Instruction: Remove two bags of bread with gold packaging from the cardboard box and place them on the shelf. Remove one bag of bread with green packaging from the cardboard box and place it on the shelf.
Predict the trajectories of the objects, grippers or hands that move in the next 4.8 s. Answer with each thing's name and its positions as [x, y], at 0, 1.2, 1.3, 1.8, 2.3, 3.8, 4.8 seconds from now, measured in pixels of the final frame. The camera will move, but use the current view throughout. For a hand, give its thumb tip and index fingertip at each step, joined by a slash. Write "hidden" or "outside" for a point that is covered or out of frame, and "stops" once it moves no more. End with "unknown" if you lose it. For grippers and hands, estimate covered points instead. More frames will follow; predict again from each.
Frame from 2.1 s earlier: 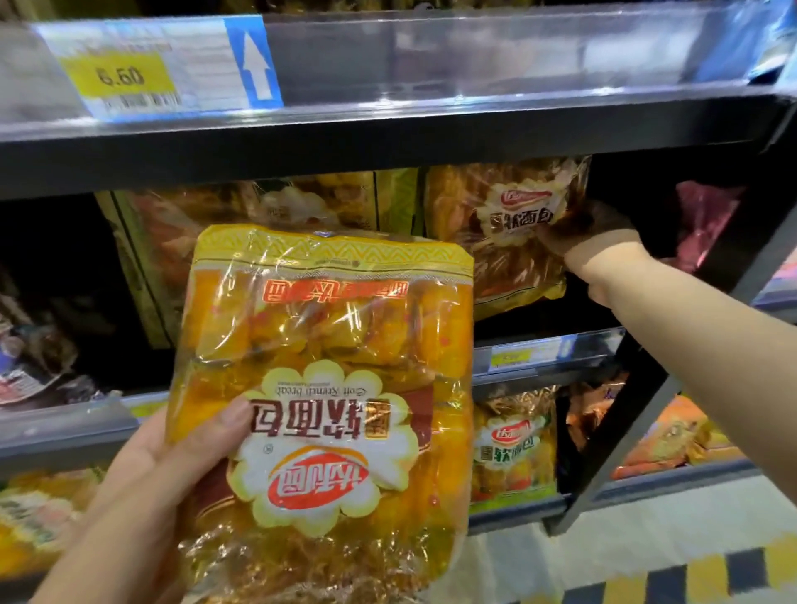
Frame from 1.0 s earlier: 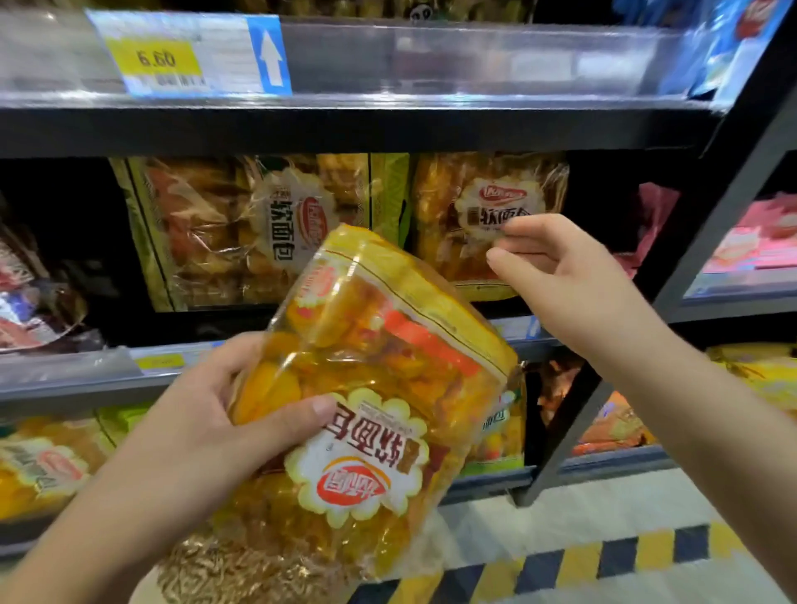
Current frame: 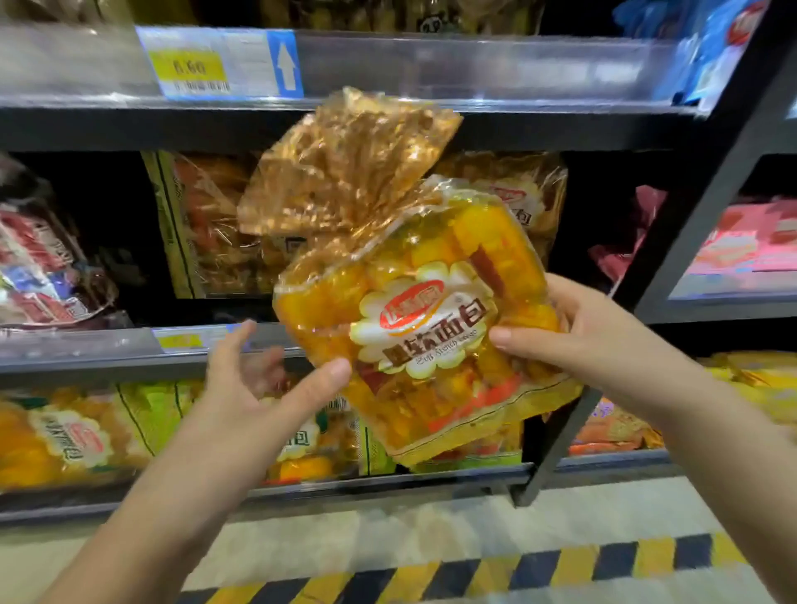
gold bag of soft bread: [426, 324] [501, 246] [492, 244] [492, 232] [499, 242] hidden hidden
left hand: [339, 381]/[279, 304] [482, 226]/[448, 237] [481, 236]/[441, 242] [480, 224]/[430, 238] [486, 260]/[437, 247] unknown
right hand: [491, 334]/[476, 287] [574, 217]/[584, 207] [560, 224]/[577, 208] [555, 207]/[563, 202] [561, 261]/[584, 226] unknown

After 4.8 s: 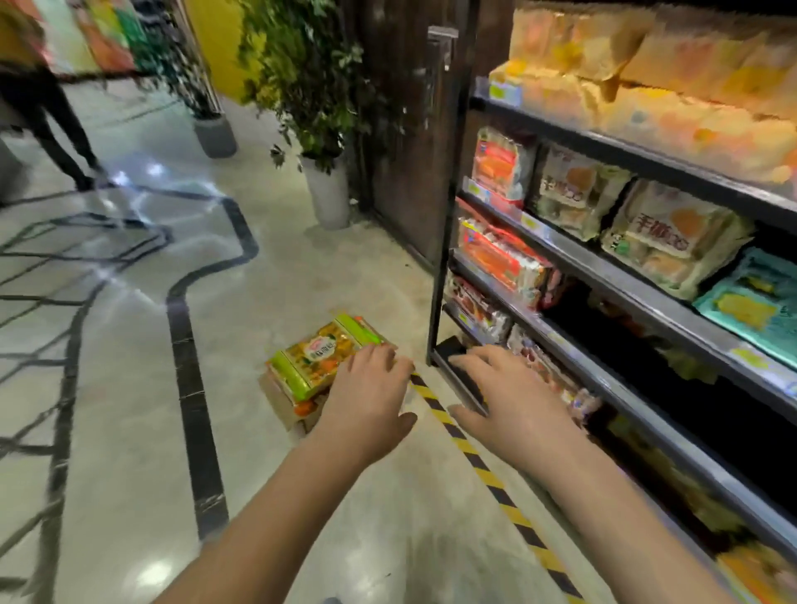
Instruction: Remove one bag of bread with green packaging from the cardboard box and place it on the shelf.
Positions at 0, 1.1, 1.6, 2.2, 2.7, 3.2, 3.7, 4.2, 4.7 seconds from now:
green-edged bag of soft bread: [324, 355] [324, 355] [324, 355] [328, 363] [331, 374] [330, 374] [334, 363] [333, 318] [345, 244]
left hand: [419, 410]/[410, 362] [286, 305]/[277, 291] [295, 316]/[286, 311] [300, 356]/[279, 367] [302, 361]/[296, 369] [303, 354]/[301, 361] [299, 331]/[300, 348] [290, 284]/[286, 290] [304, 191]/[298, 207]
right hand: [448, 401]/[447, 350] [327, 281]/[322, 266] [330, 295]/[326, 288] [349, 321]/[351, 316] [348, 330]/[365, 328] [347, 332]/[361, 330] [341, 320]/[350, 330] [348, 265]/[356, 279] [376, 200]/[377, 202]

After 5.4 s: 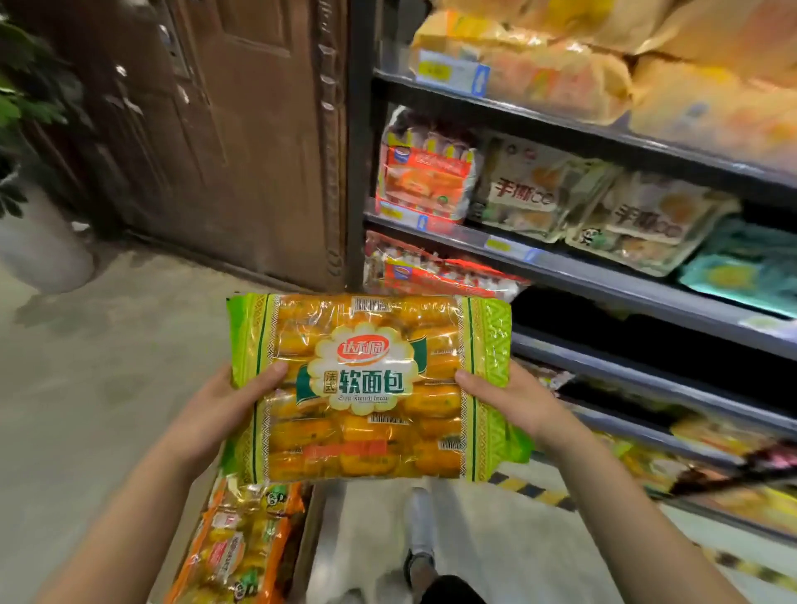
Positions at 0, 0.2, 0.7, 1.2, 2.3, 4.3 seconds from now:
green-edged bag of soft bread: [367, 386] [447, 429] [682, 550] outside [738, 485] [664, 427]
left hand: [290, 364]/[287, 358] [373, 388]/[366, 373] [606, 469]/[563, 432] [779, 568]/[737, 521] [684, 463]/[656, 441] [616, 415]/[613, 405]
right hand: [453, 373]/[450, 358] [544, 436]/[539, 421] outside outside outside/[786, 481] [716, 447]/[732, 440]

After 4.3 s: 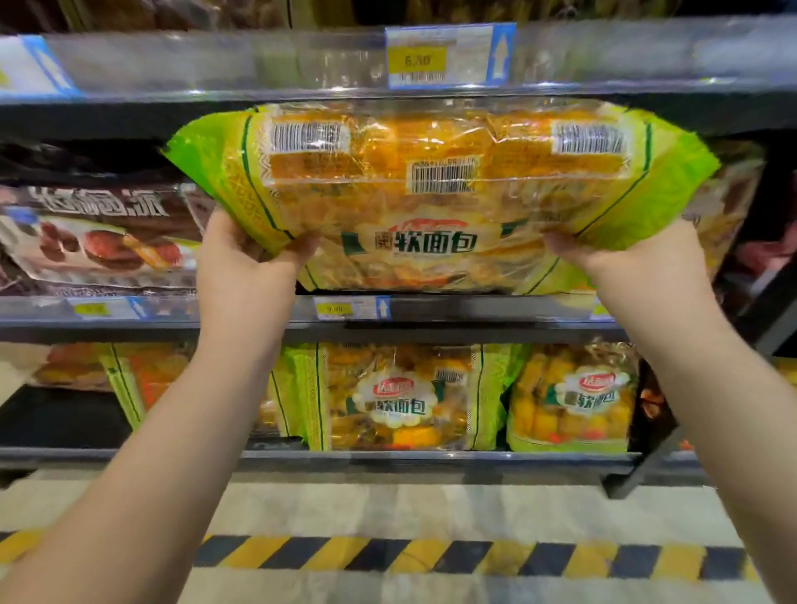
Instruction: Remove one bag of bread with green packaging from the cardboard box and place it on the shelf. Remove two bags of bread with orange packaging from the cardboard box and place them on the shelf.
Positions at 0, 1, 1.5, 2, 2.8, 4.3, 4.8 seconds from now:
green-edged bag of soft bread: [438, 212] [411, 220] [416, 219] [413, 217] [413, 217] hidden hidden
left hand: [316, 233]/[275, 194] [325, 270]/[288, 227] [332, 276]/[297, 217] [332, 258]/[308, 182] unknown
right hand: [596, 221]/[626, 188] [521, 263]/[561, 229] [515, 279]/[542, 237] [506, 276]/[543, 248] unknown

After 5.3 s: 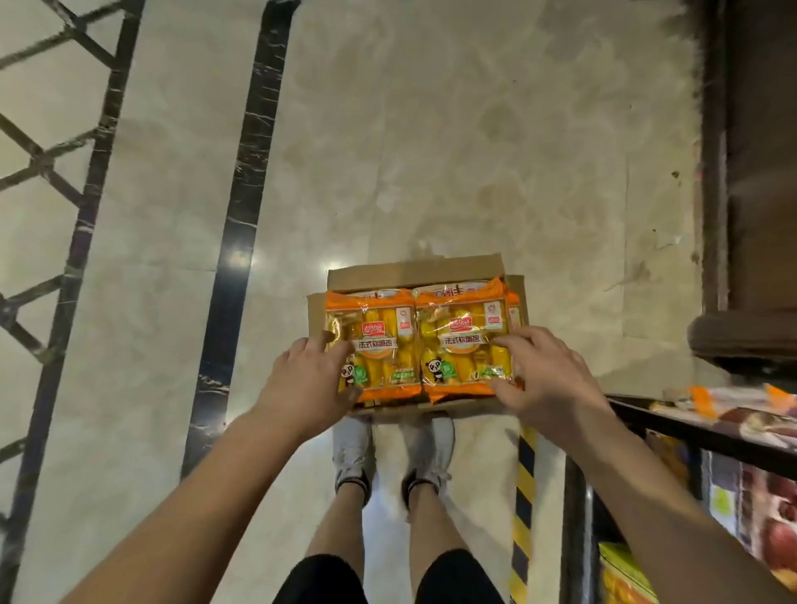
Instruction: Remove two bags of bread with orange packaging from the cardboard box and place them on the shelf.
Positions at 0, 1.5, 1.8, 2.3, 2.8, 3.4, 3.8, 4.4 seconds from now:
orange bread bag with panda logo: [372, 345] [372, 341] [371, 336] [330, 297] hidden hidden hidden hidden
orange bread bag with panda logo: [464, 340] [461, 340] [478, 331] [636, 352] hidden hidden hidden hidden
left hand: [363, 387]/[352, 343] [367, 341]/[357, 331] [355, 338]/[354, 324] [260, 318]/[282, 269] unknown
right hand: [490, 372]/[494, 330] [464, 339]/[489, 335] [484, 332]/[496, 325] [699, 385]/[679, 333] unknown

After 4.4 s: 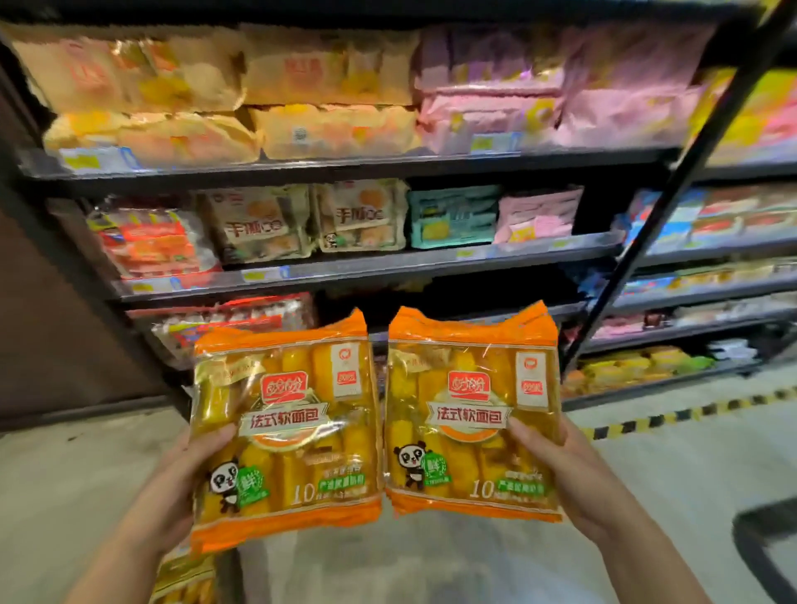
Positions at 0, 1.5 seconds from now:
orange bread bag with panda logo: [286, 430] [520, 299]
orange bread bag with panda logo: [473, 417] [625, 282]
left hand: [235, 437]/[257, 417] [517, 292]/[482, 299]
right hand: [502, 415]/[504, 393] [660, 273]/[632, 277]

